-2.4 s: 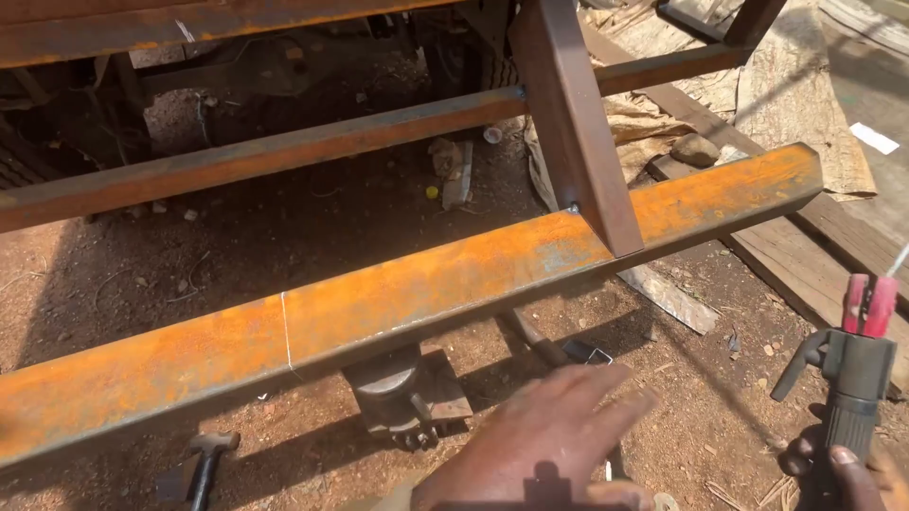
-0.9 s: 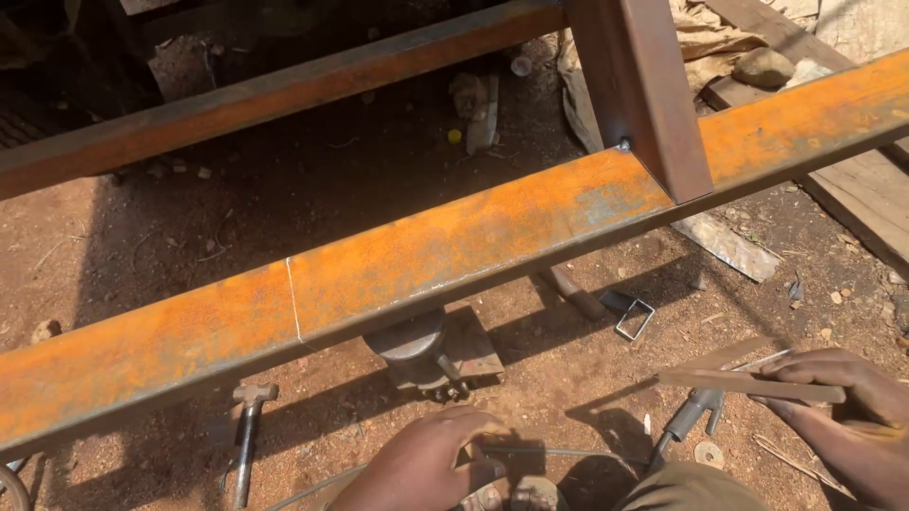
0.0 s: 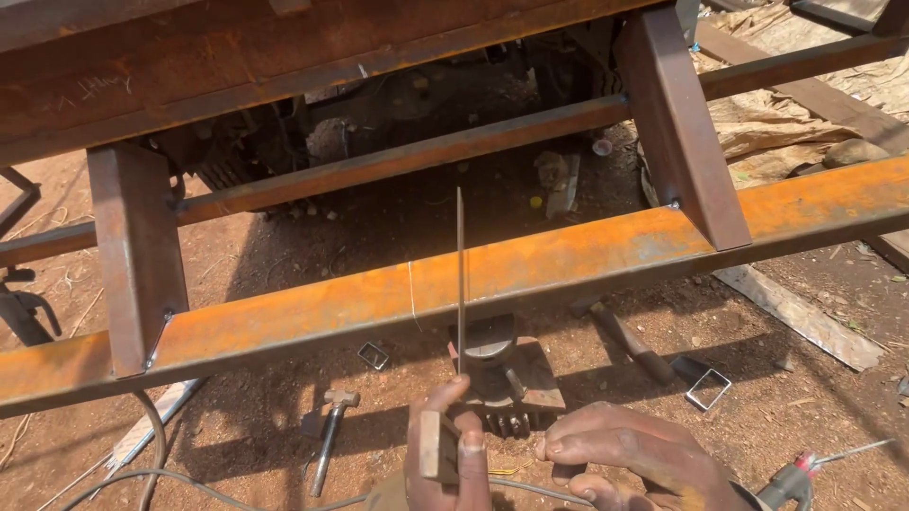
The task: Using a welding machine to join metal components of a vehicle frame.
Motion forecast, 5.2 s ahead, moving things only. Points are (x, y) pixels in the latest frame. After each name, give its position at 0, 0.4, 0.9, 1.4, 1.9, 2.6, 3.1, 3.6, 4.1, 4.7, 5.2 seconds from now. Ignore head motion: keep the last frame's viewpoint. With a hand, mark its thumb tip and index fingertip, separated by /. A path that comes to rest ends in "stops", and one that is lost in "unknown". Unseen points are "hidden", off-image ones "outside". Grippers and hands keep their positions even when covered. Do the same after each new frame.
metal try square: (459, 355) (420, 259) (423, 274) (417, 275) (419, 271) (421, 273) (411, 280) (422, 270) (424, 271) (425, 279) (429, 262)
left hand: (468, 423)/(455, 383) (426, 298)/(423, 283) (415, 311)/(413, 301) (394, 304)/(392, 292) (395, 304)/(389, 293) (400, 305)/(395, 295) (409, 325)/(381, 295) (417, 315)/(390, 281) (424, 314)/(407, 284) (419, 314)/(398, 294) (428, 303)/(411, 282)
right hand: (587, 477)/(564, 445) (691, 452)/(670, 439) unknown

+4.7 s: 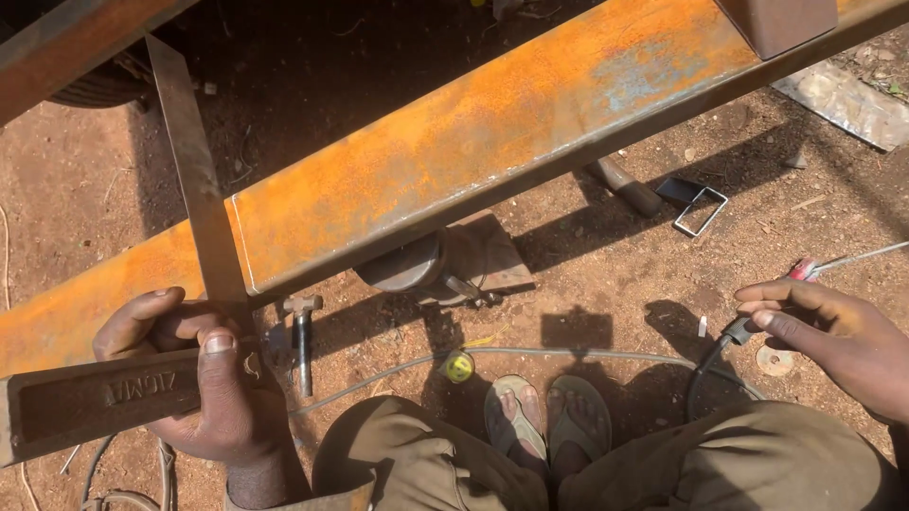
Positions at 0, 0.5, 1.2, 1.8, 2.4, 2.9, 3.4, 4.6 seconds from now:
metal try square: (216, 263) (221, 224) (173, 243) (176, 257) (190, 255) (193, 261) (187, 256) (235, 224)
yellow tape measure: (457, 366) (461, 366) (507, 371) (577, 378) (638, 433) (705, 493) (617, 298) hidden
left hand: (218, 329)/(165, 309) (234, 301)/(196, 271) (208, 319)/(190, 283) (230, 327)/(221, 295) (242, 319)/(233, 291) (243, 323)/(231, 294) (245, 319)/(237, 292) (277, 299)/(280, 284)
right hand: (770, 300)/(758, 289) (489, 382)/(471, 372) (450, 402)/(443, 381) (561, 431)/(526, 379) unknown

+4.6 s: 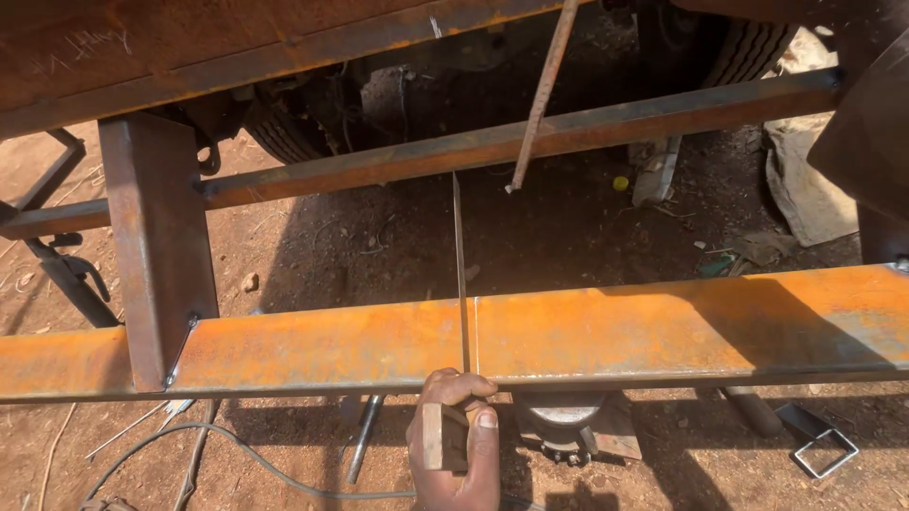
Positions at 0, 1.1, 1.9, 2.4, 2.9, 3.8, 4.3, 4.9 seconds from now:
metal try square: (463, 326) (458, 323) (460, 346) (453, 352) (455, 342) (441, 334) (448, 344) (459, 360)
yellow tape measure: hidden hidden hidden (436, 80) outside outside outside outside
left hand: (480, 404)/(482, 390) (478, 412)/(487, 404) (473, 423)/(475, 419) (461, 426)/(463, 423) (455, 427)/(451, 421) (439, 425)/(435, 419) unknown

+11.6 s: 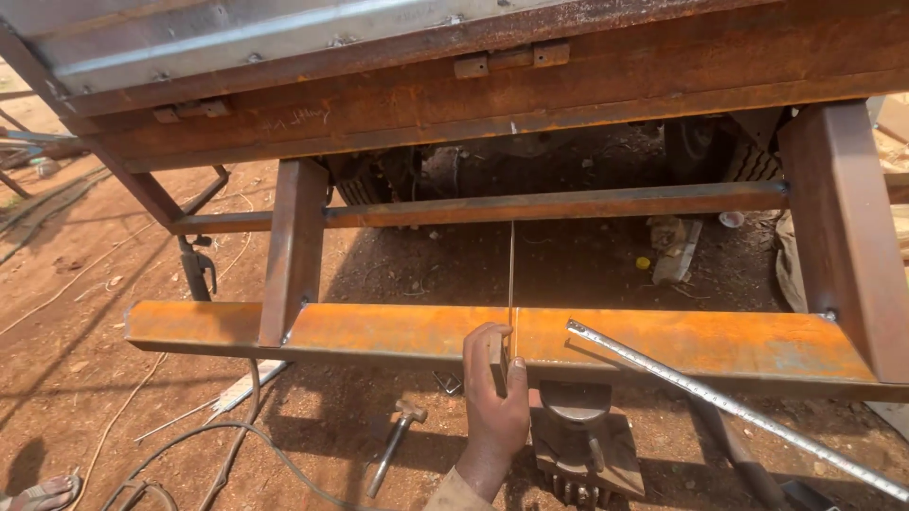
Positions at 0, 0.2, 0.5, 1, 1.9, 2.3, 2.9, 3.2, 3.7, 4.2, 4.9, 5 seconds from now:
metal try square: (510, 315) (487, 309) (503, 309) (508, 304) (508, 307) (511, 307) (509, 306) (510, 305) (509, 307) (500, 306) (492, 305) (491, 306)
yellow tape measure: hidden (903, 477) (899, 480) outside outside outside (876, 400) (879, 401) outside outside outside outside
left hand: (517, 357)/(509, 330) (488, 355)/(479, 325) (506, 363)/(502, 326) (512, 359)/(506, 325) (507, 362)/(506, 328) (509, 363)/(507, 327) (507, 368)/(506, 328) (506, 366)/(505, 330) (510, 366)/(506, 331) (505, 365)/(497, 333) (506, 373)/(491, 333) (505, 373)/(491, 333)

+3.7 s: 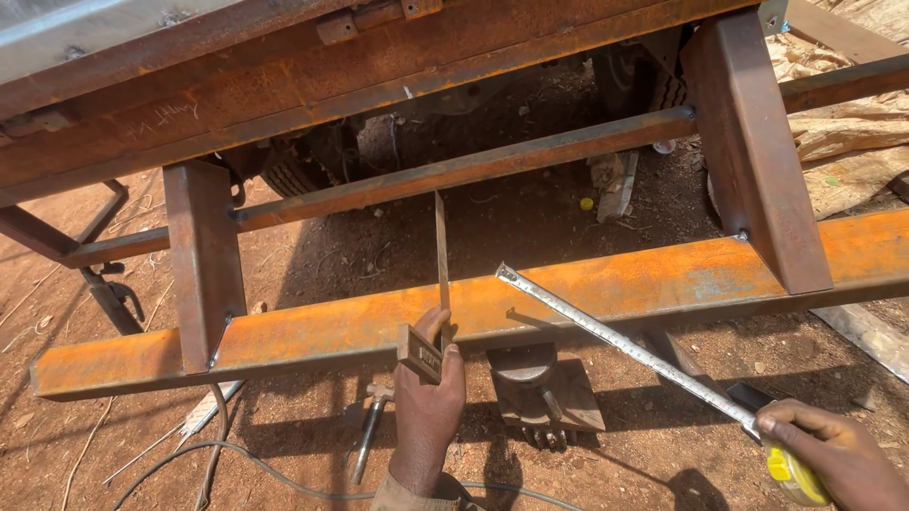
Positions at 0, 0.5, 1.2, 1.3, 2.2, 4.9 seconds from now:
metal try square: (443, 288) (434, 289) (428, 288) (427, 289) (427, 275) (440, 292)
yellow tape measure: (795, 471) (668, 474) (686, 457) (685, 460) (660, 490) hidden
right hand: (773, 420)/(764, 424) (664, 445)/(652, 456) (685, 440)/(671, 440) (686, 443)/(672, 443) (650, 453)/(646, 460) unknown

